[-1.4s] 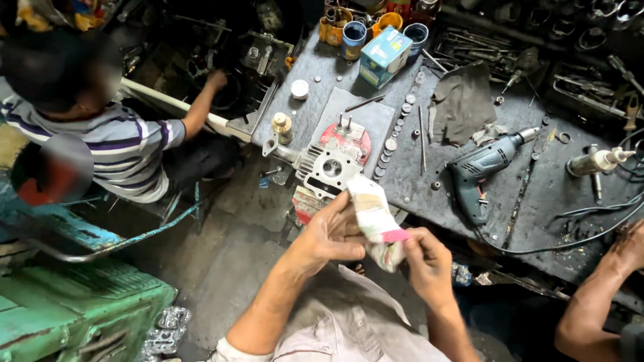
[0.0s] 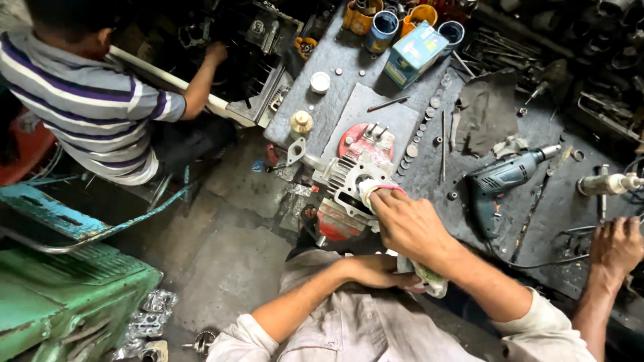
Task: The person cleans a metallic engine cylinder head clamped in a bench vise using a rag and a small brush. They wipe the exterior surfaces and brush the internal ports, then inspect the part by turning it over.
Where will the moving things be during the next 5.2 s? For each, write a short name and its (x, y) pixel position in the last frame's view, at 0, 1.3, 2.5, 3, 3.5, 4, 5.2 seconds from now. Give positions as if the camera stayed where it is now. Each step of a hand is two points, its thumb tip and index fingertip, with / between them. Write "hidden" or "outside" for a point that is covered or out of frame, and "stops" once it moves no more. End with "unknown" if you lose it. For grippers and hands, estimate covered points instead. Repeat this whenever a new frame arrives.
white patterned rag: (415, 263) (421, 254) (421, 229) (419, 235) (416, 243) (402, 229) (434, 264)
left hand: (417, 282)/(412, 283) (402, 268)/(402, 263) (402, 247)/(406, 221) (406, 252)/(412, 236) (397, 248)/(408, 236) (381, 254)/(393, 242) (389, 284)/(398, 256)
right hand: (392, 223)/(382, 201) (415, 217)/(397, 185) (417, 190)/(390, 183) (411, 191)/(388, 179) (412, 201)/(399, 182) (381, 181)/(380, 172) (454, 272)/(440, 253)

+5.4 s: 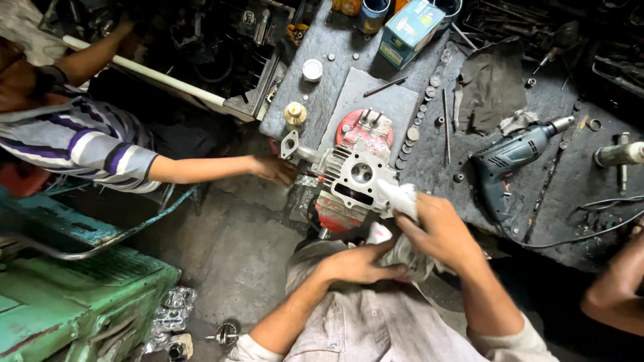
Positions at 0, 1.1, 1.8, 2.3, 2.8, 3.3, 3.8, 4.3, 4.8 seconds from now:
white patterned rag: (404, 236) (436, 271) (444, 230) (421, 209) (421, 196) (418, 204) (410, 253) (484, 230) (458, 130)
thin metal engine valve: (364, 116) (364, 116) (352, 152) (445, 232) (453, 252) (441, 237) (407, 242) (379, 247) (355, 250)
left hand: (401, 276)/(406, 250) (352, 145)/(357, 132) (374, 146)/(376, 141) (444, 240)/(445, 246) (445, 291)/(451, 297) (443, 254)/(434, 263) (374, 261)/(383, 273) (347, 260)/(345, 264) (362, 278)/(358, 278)
right hand: (399, 224)/(400, 208) (477, 282)/(456, 259) (434, 240)/(441, 202) (401, 237)/(430, 200) (423, 224)/(436, 194) (431, 243)/(437, 206) (423, 243)/(415, 223) (516, 201)/(519, 187) (413, 204)/(408, 184)

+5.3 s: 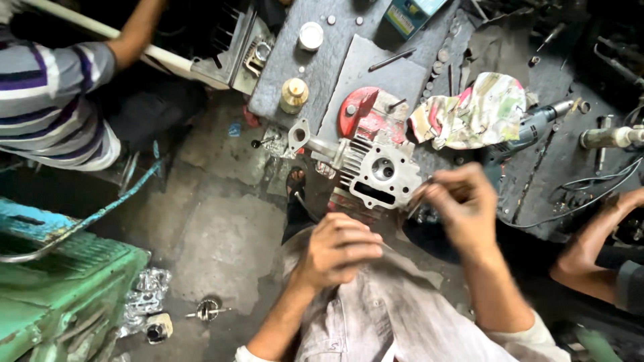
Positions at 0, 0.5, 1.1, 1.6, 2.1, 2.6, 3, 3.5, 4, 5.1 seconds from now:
thin metal engine valve: (419, 197) (389, 173) (380, 170) (374, 164) (380, 162) hidden hidden hidden (20, 45) (347, 244)
steel vise handle: (325, 230) (325, 230) (325, 230) (325, 230) (325, 230) (325, 230) (325, 230) (325, 230) (325, 230) (343, 246)
left hand: (363, 254)/(373, 246) (308, 189)/(301, 185) (321, 195)/(315, 188) (341, 211)/(334, 202) (390, 206)/(385, 172) (399, 207)/(392, 164) (393, 191)/(391, 162) (366, 170)/(366, 155) (92, 105)/(133, 121) (376, 251)/(377, 252)
right hand: (428, 191)/(437, 180) (411, 169)/(413, 164) (398, 189)/(376, 170) (411, 195)/(391, 161) (415, 183)/(399, 170) (405, 181)/(391, 166) (403, 181)/(389, 165) (397, 177)/(387, 165) (417, 180)/(397, 170) (388, 172)/(370, 167)

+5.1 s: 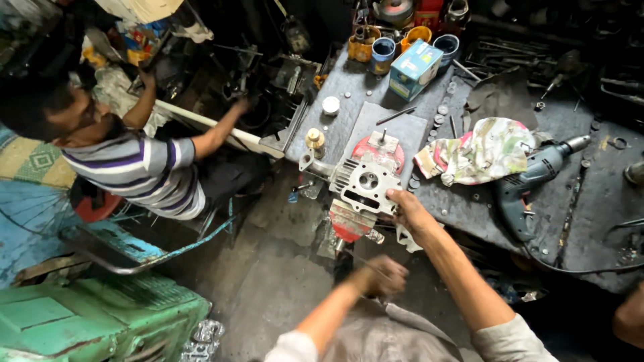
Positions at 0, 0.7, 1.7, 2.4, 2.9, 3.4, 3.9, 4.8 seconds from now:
metal engine cylinder head: (364, 187) (382, 186) (401, 195) (400, 183) (439, 213) (452, 236) (451, 253) (459, 232)
thin metal engine valve: (364, 263) (302, 256) (262, 225) hidden hidden hidden (393, 196) hidden
steel vise handle: (354, 256) (367, 246) (367, 246) (367, 246) hidden hidden hidden hidden
left hand: (391, 271)/(394, 273) (287, 263)/(287, 278) (283, 237)/(272, 235) (386, 178)/(380, 161) (425, 197)/(435, 166) (436, 191)/(427, 172) (442, 268)/(414, 212) (412, 228)/(396, 207)
right hand: (390, 190)/(378, 190) (411, 199)/(400, 192) (432, 204)/(415, 193) (435, 200)/(405, 182) (462, 245)/(417, 218) (467, 272)/(418, 246) (466, 282)/(417, 234) (476, 262)/(418, 214)

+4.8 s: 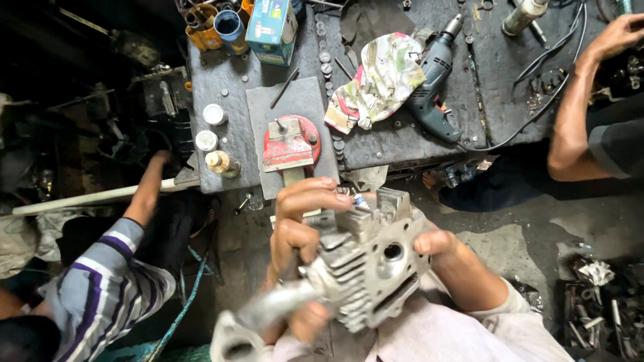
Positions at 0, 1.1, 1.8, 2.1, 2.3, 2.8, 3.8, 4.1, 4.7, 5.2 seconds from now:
metal engine cylinder head: (370, 259) (338, 243) (348, 226) (340, 235) (336, 242) (327, 241) (328, 272) (329, 261) (293, 184) (293, 186)
thin metal engine valve: hidden (255, 226) (258, 205) (254, 211) (246, 223) (244, 226) (215, 296) (207, 246) (197, 190) (200, 190)
left hand: (319, 296)/(306, 252) (266, 250)/(285, 229) (278, 212)/(296, 204) (274, 229)/(284, 216) (271, 239)/(276, 225) (264, 246)/(274, 228) (265, 306)/(252, 276) (259, 273)/(234, 260) (231, 170)/(226, 175) (230, 170)/(227, 174)
right hand: (417, 237)/(350, 206) (409, 236)/(367, 202) (405, 196)/(375, 229) (404, 214)/(374, 240) (407, 221)/(384, 245) (391, 217)/(371, 235) (395, 259)/(360, 213) (393, 237)/(357, 213) (335, 164)/(320, 170) (333, 169)/(321, 174)

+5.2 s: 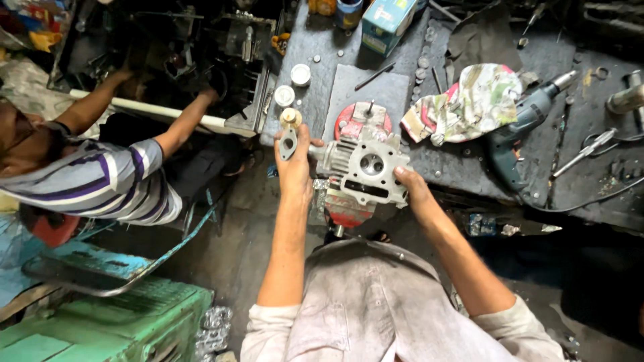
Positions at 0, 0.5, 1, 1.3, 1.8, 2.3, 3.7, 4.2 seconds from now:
metal engine cylinder head: (368, 169) (364, 169) (357, 168) (356, 176) (366, 166) stops
thin metal engine valve: (267, 135) (269, 136) (260, 174) (255, 196) (247, 231) (263, 197) (359, 136) (357, 134)
steel vise handle: (368, 243) (368, 243) (368, 243) (357, 244) (312, 223) (311, 226) hidden hidden
left hand: (303, 129)/(297, 132) (301, 134)/(298, 134) (301, 137)/(295, 140) (292, 165)/(283, 165) (260, 230)/(273, 237) (268, 203)/(285, 209) (361, 138)/(366, 125) (360, 134)/(363, 122)
right hand: (400, 169)/(380, 170) (393, 170)/(376, 168) (379, 216)/(399, 221) (368, 255)/(375, 239) (285, 222)/(278, 212) (404, 260)/(400, 256) (430, 5)/outside (428, 1)/outside

